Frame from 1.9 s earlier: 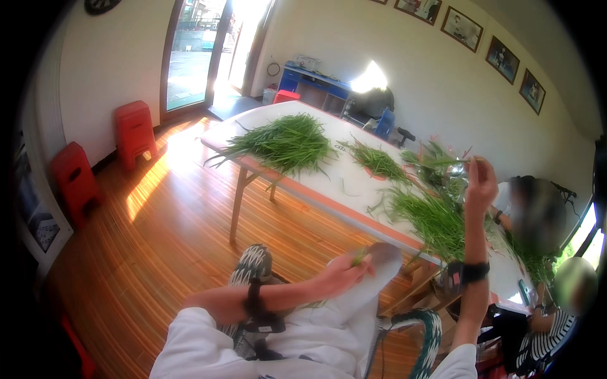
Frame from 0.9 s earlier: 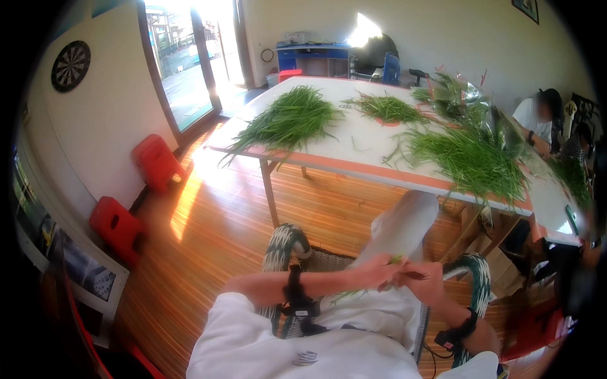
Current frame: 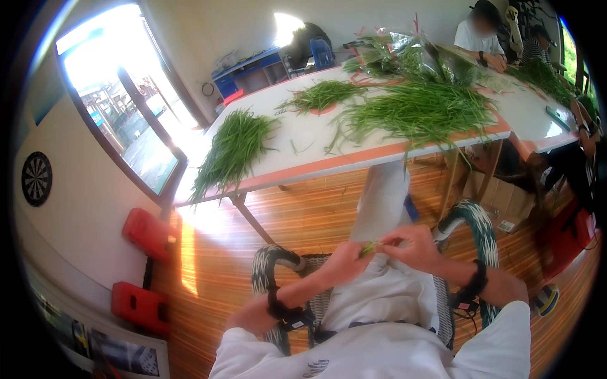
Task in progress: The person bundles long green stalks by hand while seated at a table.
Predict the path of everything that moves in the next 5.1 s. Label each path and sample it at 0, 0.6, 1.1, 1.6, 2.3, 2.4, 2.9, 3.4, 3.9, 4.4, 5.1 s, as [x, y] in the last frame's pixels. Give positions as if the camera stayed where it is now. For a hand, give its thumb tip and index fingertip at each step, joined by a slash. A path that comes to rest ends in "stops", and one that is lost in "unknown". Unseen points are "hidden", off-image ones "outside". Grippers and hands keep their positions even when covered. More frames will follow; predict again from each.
small bundle of green stalks: [368, 249] [363, 245] [366, 248] [368, 252] [372, 262] [371, 262] [371, 260] [365, 261] [366, 262] [367, 260] [365, 257]
left hand: [375, 249]/[365, 264] [372, 243]/[364, 260] [376, 249]/[367, 262] [377, 257]/[375, 259] [374, 271]/[375, 262] [376, 271]/[377, 263] [372, 269]/[371, 263] [370, 267]/[370, 262] [373, 265]/[376, 261] [371, 266]/[373, 262] [369, 260]/[368, 255]
right hand: [381, 247]/[382, 241] [381, 250]/[378, 241] [384, 252]/[379, 244] [383, 257]/[380, 251] [377, 271]/[376, 259] [377, 268]/[375, 258] [378, 266]/[374, 251] [381, 261]/[380, 256] stops

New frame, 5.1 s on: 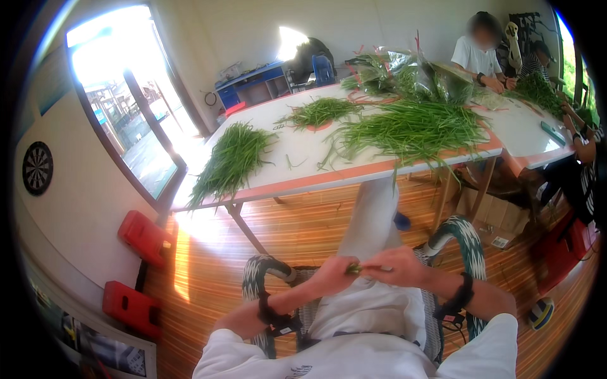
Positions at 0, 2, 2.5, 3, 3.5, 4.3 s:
small bundle of green stalks: [353, 269] [377, 249] [380, 245] [383, 243] [382, 244] [335, 238]
single long green stalk: hidden hidden hidden hidden [401, 96] [366, 270]
left hand: [358, 273]/[357, 268] [374, 256]/[372, 256] [375, 253]/[376, 251] [376, 253]/[377, 253] [375, 255]/[376, 254] [346, 230]/[357, 245]
right hand: [366, 273]/[365, 265] [404, 122]/[403, 119] [405, 113]/[404, 108] [412, 117]/[409, 115] [407, 90]/[410, 86] [382, 241]/[380, 233]

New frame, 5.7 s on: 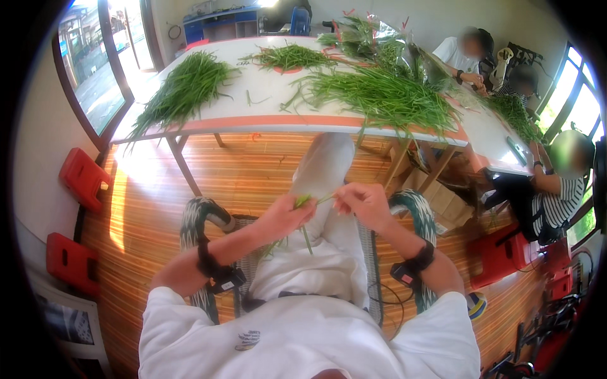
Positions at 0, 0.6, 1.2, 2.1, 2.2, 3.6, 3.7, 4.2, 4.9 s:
small bundle of green stalks: [301, 202] [301, 200] [297, 193] [296, 194] [295, 195] [292, 188] [293, 189] [299, 200] [303, 213]
single long green stalk: [306, 237] [306, 237] [303, 230] [300, 231] [300, 232] [296, 230] [297, 228] [296, 230] [297, 246]
left hand: [315, 200]/[307, 219] [316, 200]/[306, 219] [310, 191]/[306, 211] [311, 195]/[308, 209] [311, 196]/[310, 209] [308, 189]/[308, 205] [308, 189]/[311, 203] [311, 199]/[315, 214] [318, 213]/[318, 227]
right hand: [341, 191]/[334, 196] [346, 184]/[344, 202] [346, 186]/[341, 194] [349, 186]/[340, 182] [348, 186]/[341, 182] [358, 183]/[352, 175] [348, 201]/[340, 194] [327, 232]/[317, 229] [333, 214]/[324, 208]

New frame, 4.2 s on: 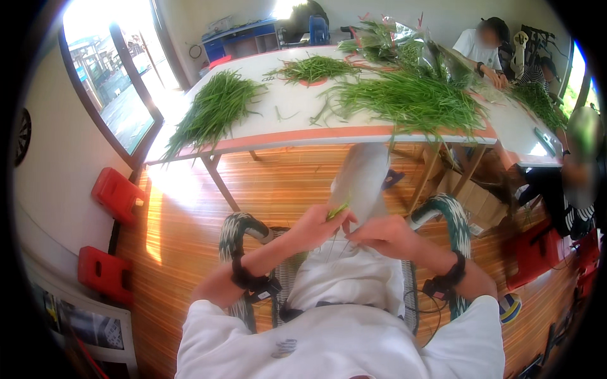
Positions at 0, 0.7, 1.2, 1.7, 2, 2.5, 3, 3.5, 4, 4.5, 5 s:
small bundle of green stalks: [335, 212] [339, 224] [343, 231] [343, 234] [337, 228] [324, 222] [335, 219] [325, 203] [336, 225] [330, 221] [333, 235]
single long green stalk: [333, 242] [334, 257] [333, 263] [329, 266] [327, 262] [329, 259] [331, 255] [337, 276] hidden hidden hidden
left hand: [347, 211]/[351, 225] [354, 224]/[354, 238] [358, 231]/[358, 243] [359, 234]/[355, 246] [345, 230]/[345, 244] [336, 223]/[341, 234] [349, 213]/[356, 229] [335, 192]/[346, 211] [346, 216]/[352, 229] [338, 215]/[336, 232] [345, 249]/[340, 243]
right hand: [363, 242]/[353, 240] [369, 224]/[360, 219] [368, 225]/[361, 219] [365, 226]/[359, 220] [360, 229]/[355, 223] [358, 223]/[355, 220] [371, 230]/[366, 226] [369, 250]/[361, 250] [355, 245]/[353, 240] [350, 236]/[349, 231] [351, 239]/[346, 229]

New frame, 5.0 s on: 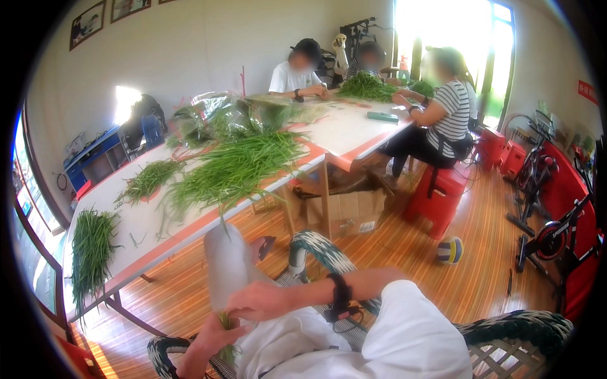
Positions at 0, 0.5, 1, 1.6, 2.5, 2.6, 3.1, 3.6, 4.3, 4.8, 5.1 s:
small bundle of green stalks: [226, 320] [226, 319] [229, 324] [234, 358] [238, 357] [238, 357] [234, 352] [231, 352] [229, 356] [227, 359] [226, 360]
left hand: [245, 325]/[239, 323] [245, 323]/[241, 326] [240, 319]/[239, 315] [256, 329]/[249, 315] [258, 327]/[252, 320] [258, 327]/[252, 322] [252, 323]/[245, 322] [248, 321]/[242, 318] [249, 326]/[243, 313] [254, 322]/[244, 319] [252, 321]/[247, 318]
right hand: [239, 316]/[230, 311] [235, 311]/[223, 300] [237, 334]/[212, 308] [234, 326]/[217, 319] [238, 328]/[225, 320] [240, 327]/[229, 320] [241, 321]/[236, 318] [239, 316]/[233, 311] [236, 321]/[231, 317] [239, 317]/[236, 314] [242, 318]/[238, 314]

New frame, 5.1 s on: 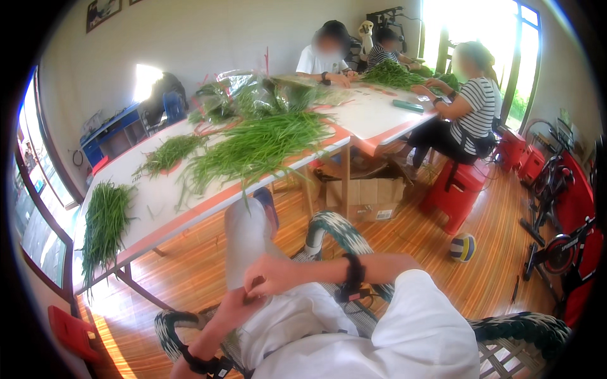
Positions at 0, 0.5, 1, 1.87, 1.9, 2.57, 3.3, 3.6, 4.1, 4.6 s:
small bundle of green stalks: [234, 337] [235, 309] [237, 281] [238, 281] [238, 280] [221, 276] [229, 284] [229, 282] [232, 282] [235, 284]
single long green stalk: hidden hidden hidden [258, 105] [259, 104] [227, 237] hidden hidden hidden hidden
left hand: [265, 299]/[260, 296] [259, 297]/[259, 299] [244, 281]/[245, 293] [243, 283]/[244, 295] [243, 283]/[244, 295] [225, 274]/[233, 281] [229, 276]/[241, 283] [230, 277]/[241, 284] [234, 276]/[244, 285] [238, 278]/[247, 287]
right hand: [255, 295]/[252, 291] [258, 294]/[255, 290] [268, 155]/[258, 147] [268, 104]/[269, 102] [266, 101]/[268, 100] [225, 209]/[228, 209] [235, 270]/[235, 263] [235, 270]/[237, 266] [239, 271]/[235, 265] [240, 272]/[237, 268]

